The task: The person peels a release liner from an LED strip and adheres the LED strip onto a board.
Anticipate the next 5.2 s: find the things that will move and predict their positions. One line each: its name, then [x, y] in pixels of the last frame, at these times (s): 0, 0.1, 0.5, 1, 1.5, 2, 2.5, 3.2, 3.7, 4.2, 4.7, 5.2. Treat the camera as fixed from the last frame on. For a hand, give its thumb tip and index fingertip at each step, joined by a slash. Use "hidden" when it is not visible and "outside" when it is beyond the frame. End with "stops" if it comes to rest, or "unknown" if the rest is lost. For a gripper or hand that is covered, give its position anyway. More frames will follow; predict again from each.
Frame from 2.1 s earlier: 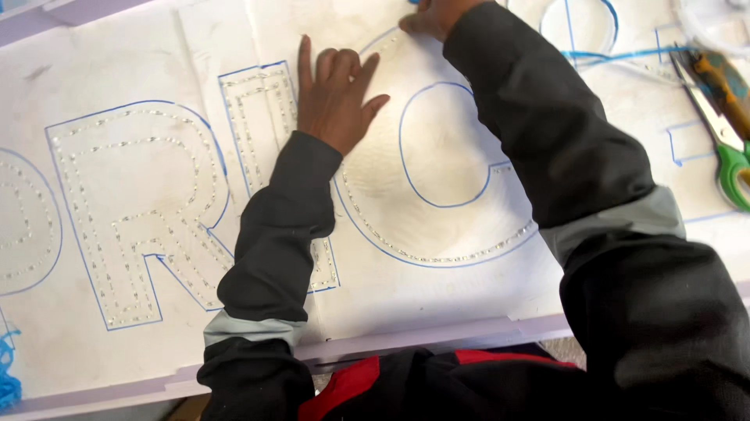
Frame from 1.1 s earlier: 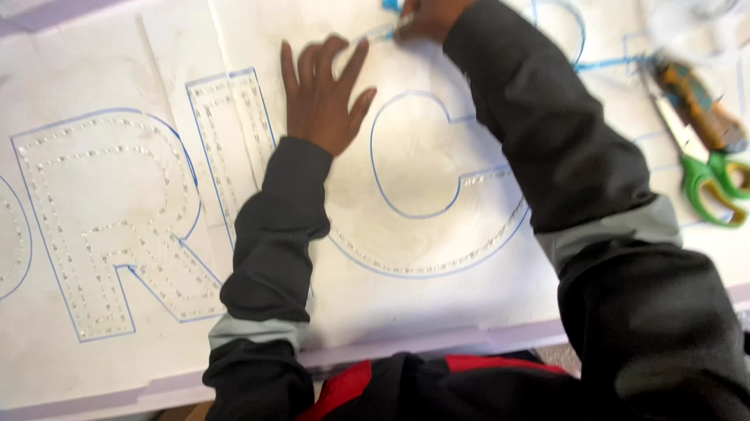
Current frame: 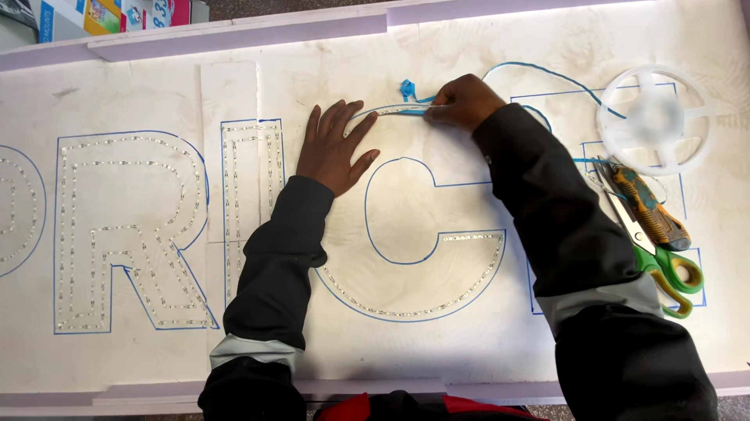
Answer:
white LED strip: [404, 108] [408, 110] [420, 108] [391, 109] [401, 114] [406, 112] [409, 113] [440, 114] [455, 120] [470, 128] [488, 136] [496, 145]
blue release liner: [409, 94] [418, 95] [479, 103] [504, 96] [501, 93] [499, 90] [501, 91] [490, 98] [482, 103] [495, 114] [506, 133] [511, 150]
left hand: [378, 151]/[376, 115] [377, 149]/[375, 115] [378, 149]/[376, 115] [377, 150]/[375, 115] [378, 150]/[375, 115] [379, 149]/[375, 114] [390, 149]/[377, 113] [429, 153]/[419, 108] [442, 153]/[434, 111] [463, 164]/[451, 118] [476, 164]/[466, 122] [485, 173]/[472, 127]
right hand: [431, 112]/[434, 112] [440, 113]/[450, 117] [495, 115]/[498, 120] [402, 114]/[411, 86] [412, 105]/[418, 120] [424, 112]/[429, 122] [427, 116]/[437, 120] [450, 113]/[461, 132] [462, 121]/[473, 142] [478, 129]/[490, 151] [497, 142]/[513, 168] [513, 158]/[517, 185]

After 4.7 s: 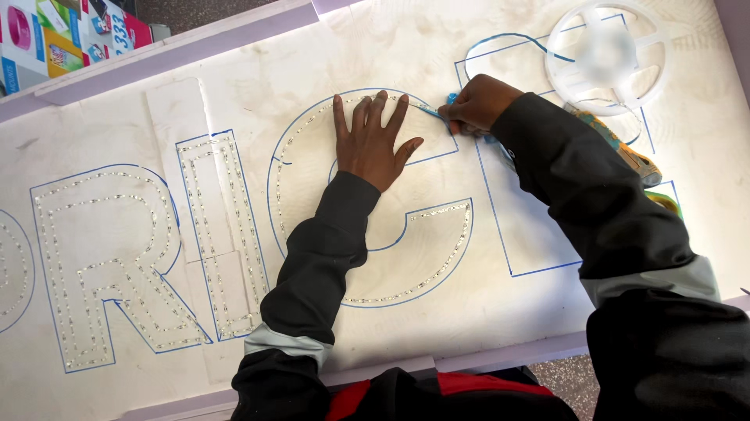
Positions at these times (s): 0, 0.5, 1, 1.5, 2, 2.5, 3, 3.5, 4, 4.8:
white LED strip: [427, 108] [435, 115] [445, 123] [449, 129] [457, 138] [439, 122] [438, 121] [440, 134] [445, 138] [453, 142]
blue release liner: [450, 101] [458, 117] [463, 129] [472, 139] [485, 151] [528, 137] [489, 168] [487, 181] [453, 147] [463, 152]
left hand: [421, 138]/[402, 98] [431, 145]/[411, 101] [445, 152]/[425, 105] [447, 158]/[429, 111] [453, 164]/[438, 116] [448, 165]/[428, 115] [445, 155]/[416, 109] [443, 149]/[419, 108] [437, 121]/[417, 107] [433, 135]/[423, 108]
right hand: [437, 112]/[457, 135] [455, 125]/[464, 152] [464, 135]/[472, 162] [483, 154]/[479, 178] [510, 157]/[511, 163] [444, 133]/[454, 129] [446, 132]/[451, 141] [455, 146]/[453, 164] [454, 146]/[452, 164] [470, 157]/[469, 175]

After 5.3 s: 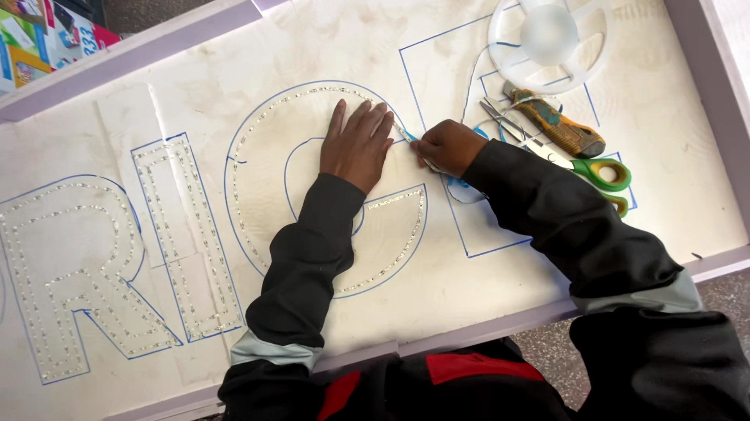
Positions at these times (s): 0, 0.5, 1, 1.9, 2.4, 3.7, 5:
white LED strip: [403, 131] [409, 137] [419, 136] [447, 136] [438, 145] [417, 171] [411, 147]
blue release liner: [412, 138] [426, 151] [454, 145] [477, 177] [468, 186] [453, 193] [447, 189]
green-handled scissors: [573, 165] [573, 165] [573, 165] [612, 200] [589, 209] [674, 202] [674, 202]
orange utility knife: [557, 122] [557, 122] [557, 122] [555, 156] [569, 178] [669, 149] [669, 149]
left hand: [393, 138]/[392, 113] [405, 153]/[397, 119] [436, 169]/[422, 138] [462, 171]/[450, 113] [455, 154]/[416, 106] [429, 176]/[428, 175] [416, 151]/[398, 141]
right hand: [419, 140]/[421, 160] [430, 157]/[440, 175] [436, 153]/[437, 132] [526, 180]/[519, 139] [599, 225]/[604, 173] [463, 226]/[463, 215] [440, 203]/[446, 166]

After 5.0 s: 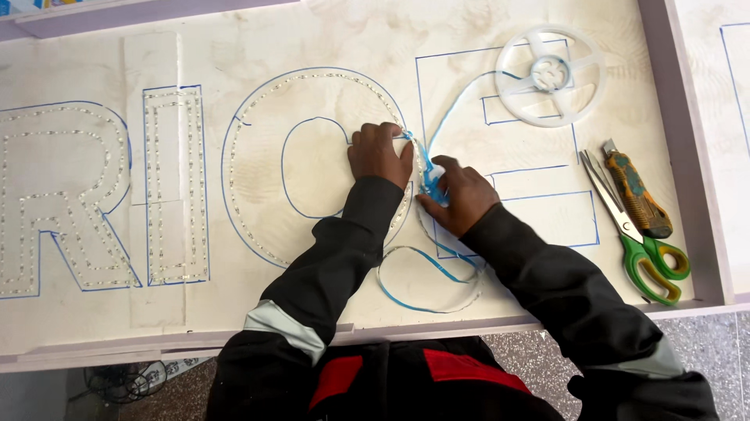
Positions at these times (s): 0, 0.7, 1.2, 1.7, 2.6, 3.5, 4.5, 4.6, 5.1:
white LED strip: [408, 140] [402, 137] [411, 126] [403, 146] [399, 156] [389, 132] stops
blue release liner: [432, 185] [425, 182] [436, 175] [387, 194] [398, 200] [397, 189] [388, 187] stops
left hand: [412, 149]/[397, 135] [397, 148]/[392, 135] [407, 136]/[401, 138] [354, 176]/[351, 175] [399, 138]/[399, 142] [382, 138]/[377, 134] [377, 130]/[376, 135] [378, 128]/[375, 133] [371, 129]/[363, 134]
right hand: [423, 196]/[436, 162] [428, 143]/[422, 127] [433, 120]/[424, 113] [412, 144]/[410, 142] [411, 162]/[404, 163] [400, 122]/[389, 121] [402, 126]/[399, 128] [402, 125]/[401, 127] [402, 132]/[412, 124]

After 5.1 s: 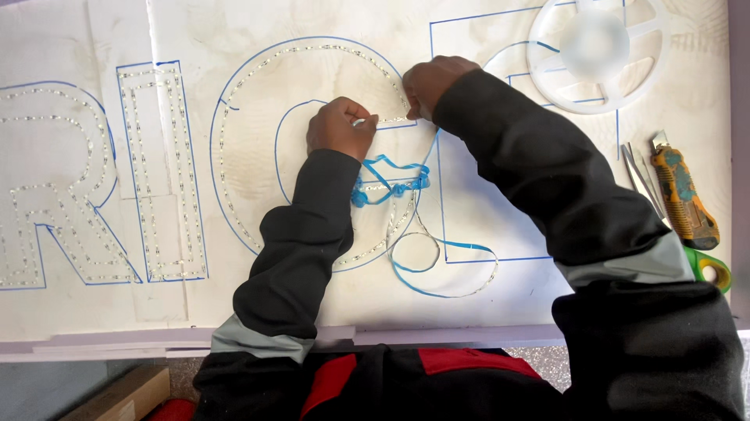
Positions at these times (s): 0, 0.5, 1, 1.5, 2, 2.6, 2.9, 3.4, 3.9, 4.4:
white LED strip: [394, 120] [381, 121] [375, 124] [357, 127] [353, 123] [344, 135] [346, 129] stops
blue release liner: [390, 181] [374, 178] [366, 177] [358, 177] [351, 169] [350, 178] [357, 172] [363, 168] stops
left hand: [375, 117]/[366, 122] [354, 123]/[345, 129] [342, 123]/[316, 130] [324, 119]/[294, 135] [306, 114]/[293, 136] [323, 135]/[316, 125] [334, 128]/[337, 129] [347, 120]/[343, 121] [342, 124]/[340, 124] [347, 125]/[347, 125]
right hand: [411, 117]/[424, 108] [409, 120]/[430, 110] [409, 121]/[431, 112] [407, 119]/[381, 118] [415, 130]/[386, 127] [379, 134]/[359, 129] [379, 136]/[358, 130] stops

